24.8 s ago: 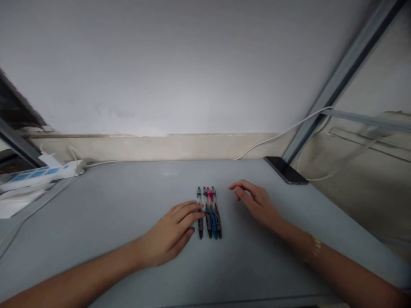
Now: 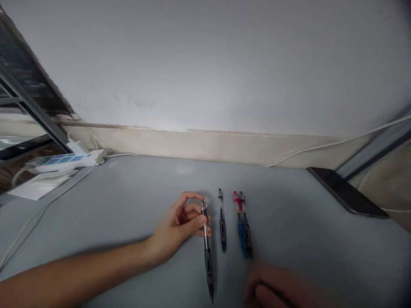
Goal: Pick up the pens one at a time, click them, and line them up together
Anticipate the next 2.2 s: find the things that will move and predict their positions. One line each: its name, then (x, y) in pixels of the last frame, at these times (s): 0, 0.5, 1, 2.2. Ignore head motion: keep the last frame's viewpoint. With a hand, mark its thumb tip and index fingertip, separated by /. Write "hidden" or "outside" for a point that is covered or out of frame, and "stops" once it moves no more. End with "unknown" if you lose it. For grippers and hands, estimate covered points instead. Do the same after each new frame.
black retractable pen: (207, 251) (209, 241) (216, 223) (216, 222)
blue pen with pink clip: (241, 225) (241, 225) (241, 225) (245, 233)
left hand: (208, 217)/(203, 202) (213, 210)/(204, 193) (223, 205)/(215, 190) (213, 251)/(221, 225)

